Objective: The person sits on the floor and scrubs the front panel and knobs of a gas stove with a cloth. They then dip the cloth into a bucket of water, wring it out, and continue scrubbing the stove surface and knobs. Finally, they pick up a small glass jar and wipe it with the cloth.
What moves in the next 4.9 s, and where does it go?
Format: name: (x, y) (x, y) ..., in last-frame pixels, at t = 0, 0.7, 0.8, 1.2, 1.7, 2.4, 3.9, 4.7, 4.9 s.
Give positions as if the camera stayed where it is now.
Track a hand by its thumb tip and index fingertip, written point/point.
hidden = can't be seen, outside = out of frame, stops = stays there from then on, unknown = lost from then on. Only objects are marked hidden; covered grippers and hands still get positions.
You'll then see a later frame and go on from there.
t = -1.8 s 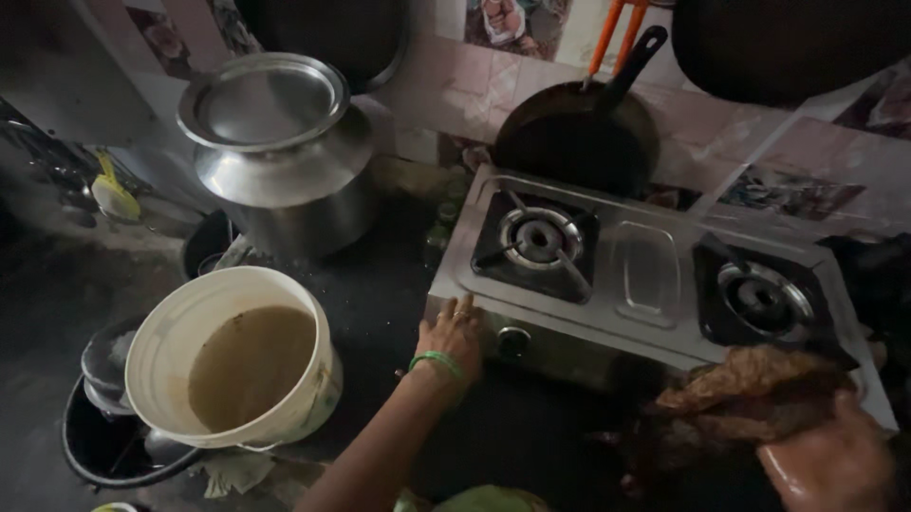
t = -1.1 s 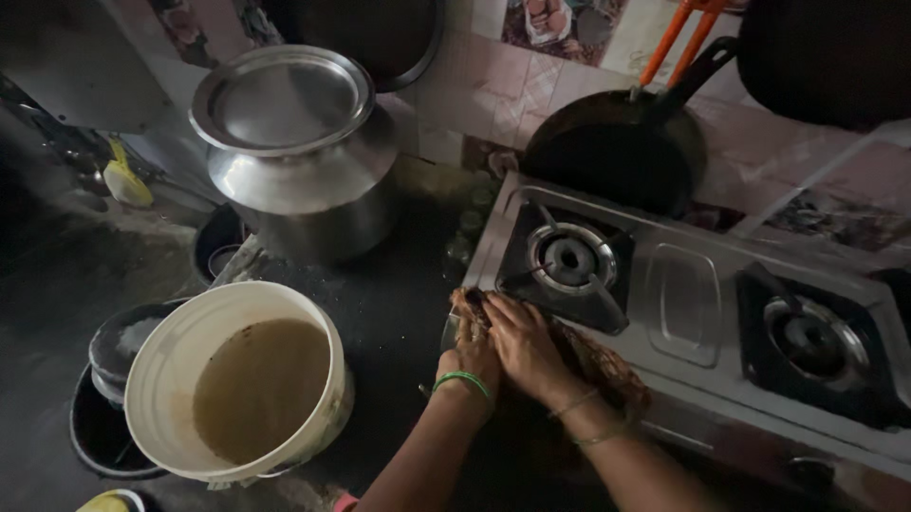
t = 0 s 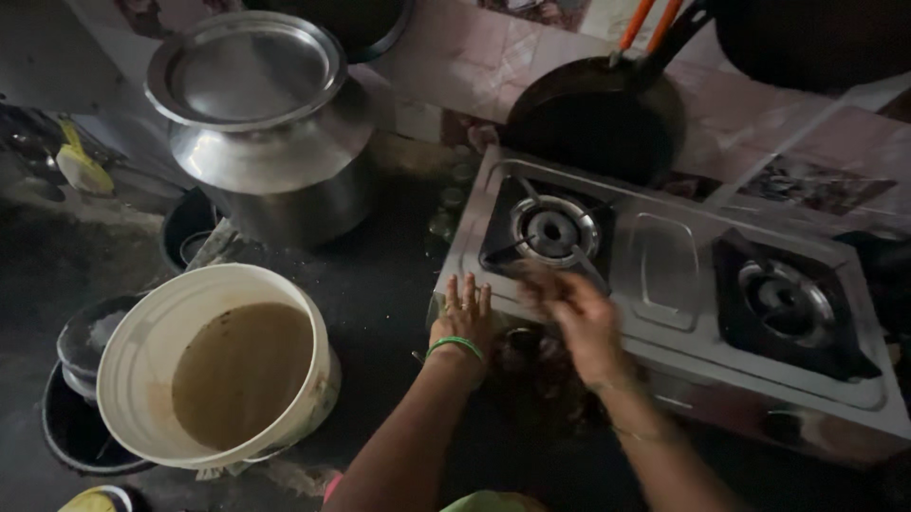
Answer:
brown patterned cloth: (548, 348) (551, 362) (582, 374) (572, 363) (550, 421) (523, 434) (498, 432) (536, 393) (534, 396)
left hand: (474, 340)/(489, 289) (478, 357)/(488, 286) (475, 348)/(489, 284) (506, 368)/(522, 319) (470, 397)/(475, 391) (519, 358)/(504, 293) (504, 332)/(503, 289) (457, 315)/(459, 277) (457, 310)/(458, 273)
right hand: (552, 305)/(548, 279) (581, 343)/(559, 318) (625, 351)/(605, 321) (588, 357)/(591, 317) (578, 446)/(574, 396) (552, 360)/(521, 335) (514, 384)/(522, 362) (455, 325)/(465, 294) (449, 345)/(450, 309)

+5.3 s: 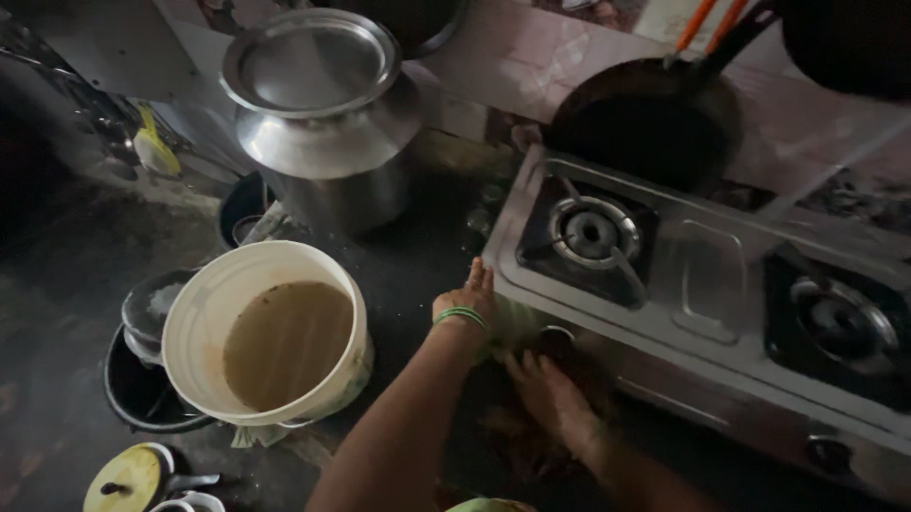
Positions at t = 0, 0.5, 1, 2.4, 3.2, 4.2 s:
brown patterned cloth: (530, 434) (603, 449) (633, 447) (611, 456) (631, 460) (652, 463)
left hand: (475, 315)/(483, 264) (544, 351)/(562, 301) (556, 359)/(569, 313) (551, 373)/(566, 316) (609, 414)/(628, 351) (538, 353)/(542, 301)
right hand: (524, 393)/(518, 362) (660, 434)/(660, 402) (722, 405)/(731, 363) (663, 435)/(674, 402) (705, 431)/(766, 441) (749, 411)/(754, 391)

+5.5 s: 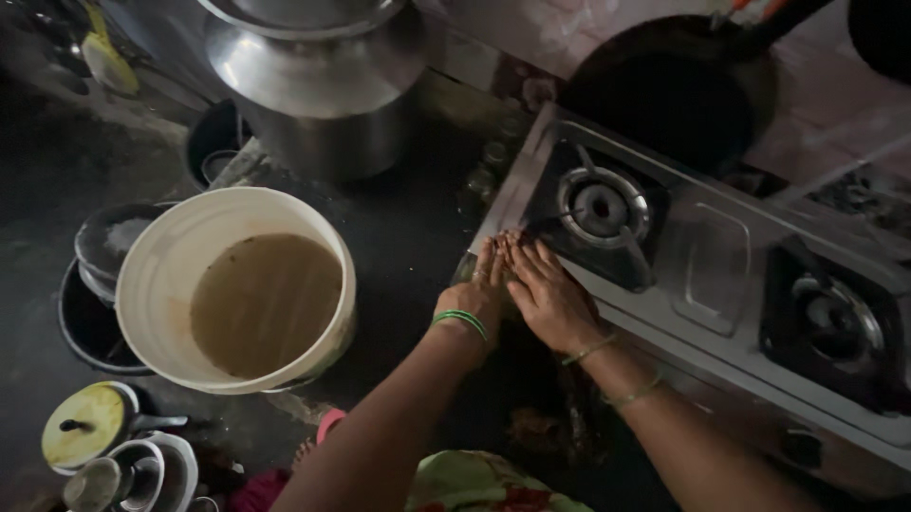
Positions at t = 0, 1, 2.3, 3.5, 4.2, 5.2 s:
brown patterned cloth: (567, 398) (551, 379) (556, 395) (529, 376) (545, 372) (560, 369)
left hand: (480, 314)/(501, 244) (474, 324)/(484, 261) (474, 327)/(482, 258) (473, 310)/(488, 243) (465, 307)/(491, 243) (397, 332)/(407, 314)
right hand: (513, 286)/(514, 243) (542, 282)/(523, 251) (603, 344)/(568, 317) (458, 298)/(492, 266) (462, 289)/(480, 242) (464, 325)/(445, 292)

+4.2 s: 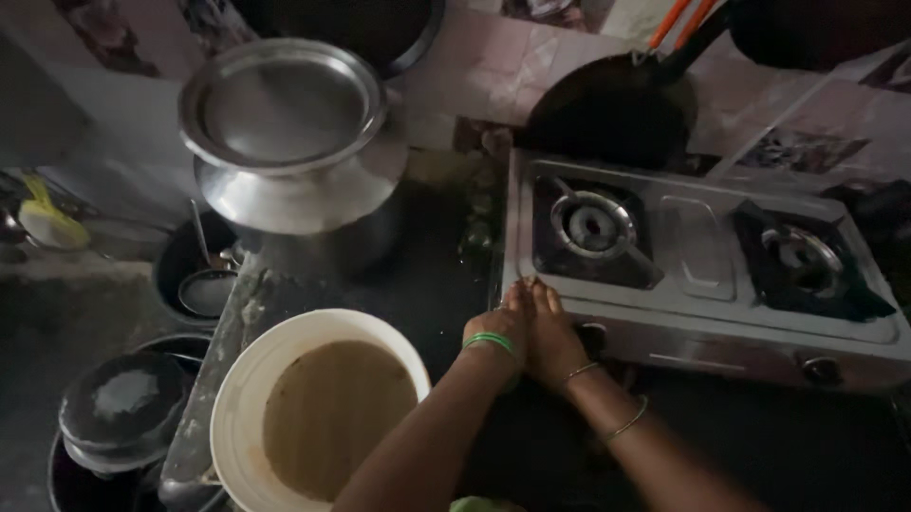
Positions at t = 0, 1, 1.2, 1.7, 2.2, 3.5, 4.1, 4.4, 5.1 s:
brown patterned cloth: (605, 381) (606, 372) (595, 365) (495, 276) (496, 274) (526, 336) (527, 386) (510, 373) (532, 375)
small glass jar with yellow print: (477, 239) (477, 239) (477, 239) (477, 239) (477, 230) (463, 325) (529, 306) (538, 309) (547, 294)
left hand: (511, 348)/(513, 282) (460, 394)/(459, 373) (465, 383)/(467, 348) (428, 332)/(423, 308) (478, 244)/(485, 215) (451, 284)/(461, 304) (518, 260)/(524, 254) (542, 260)/(541, 259) (557, 227)/(564, 217)
right hand: (502, 332)/(503, 284) (506, 363)/(480, 339) (507, 379)/(481, 358) (512, 294)/(488, 257) (501, 298)/(492, 257) (514, 377)/(517, 322) (535, 348)/(521, 307) (521, 363)/(508, 314) (551, 349)/(546, 271)

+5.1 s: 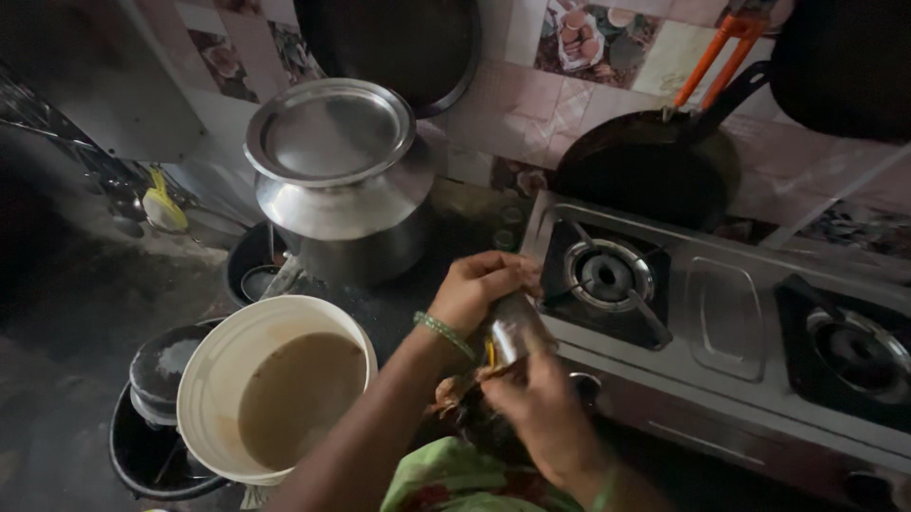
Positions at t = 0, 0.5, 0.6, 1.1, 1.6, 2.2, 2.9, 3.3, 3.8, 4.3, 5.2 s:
brown patterned cloth: (473, 401) (487, 390) (502, 381) (477, 367) (502, 372) (513, 380) (518, 371) (501, 414) (484, 433) (494, 431) (487, 392)
small glass jar with yellow print: (510, 330) (522, 304) (524, 297) (494, 297) (503, 299) (512, 259) (540, 295) (536, 301) (585, 318) (596, 321) (593, 315)
left hand: (528, 268)/(541, 262) (524, 250)/(519, 254) (538, 241)/(540, 241) (484, 239)/(494, 240) (512, 281)/(524, 264) (527, 266)/(491, 223) (536, 287)/(538, 290) (553, 340)/(526, 319) (583, 349)/(562, 311) (574, 366)/(590, 336) (497, 260)/(501, 249)
right hand: (497, 381)/(511, 307) (502, 347)/(491, 287) (505, 335)/(486, 271) (479, 344)/(474, 294) (537, 305)/(530, 283) (530, 295)/(558, 240) (576, 317)/(583, 280) (543, 319)/(515, 333) (500, 379)/(478, 392) (506, 357)/(484, 368) (477, 377)/(470, 385)

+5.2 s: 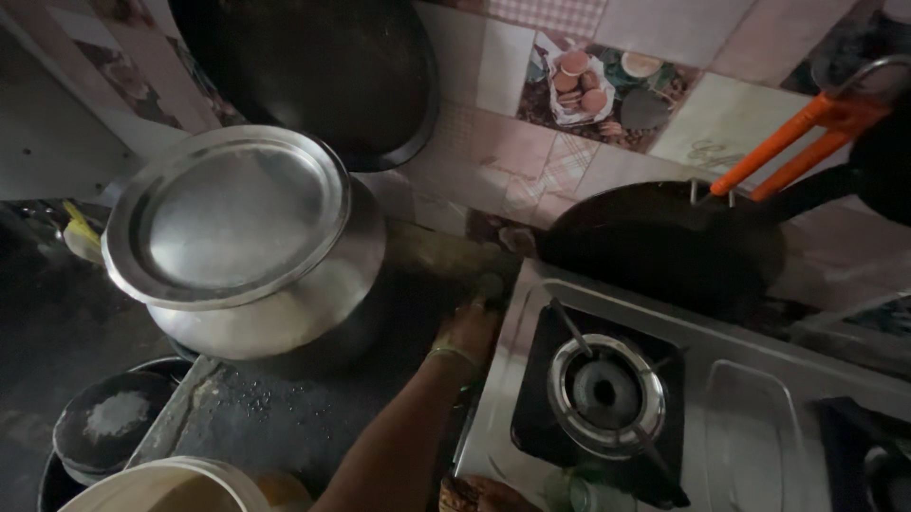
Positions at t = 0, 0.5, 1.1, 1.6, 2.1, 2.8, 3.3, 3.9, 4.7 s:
brown patterned cloth: (473, 495) (484, 487) outside outside outside outside outside outside (466, 479)
small glass jar with yellow print: (477, 316) (451, 381) outside outside outside outside outside outside outside
left hand: (484, 334)/(490, 317) (462, 375)/(452, 350) (412, 470)/(418, 456) outside outside outside outside outside/(413, 460) outside
right hand: (461, 476)/(452, 482) (483, 457)/(472, 445) outside outside/(483, 478) outside outside outside outside (521, 473)/(485, 489)

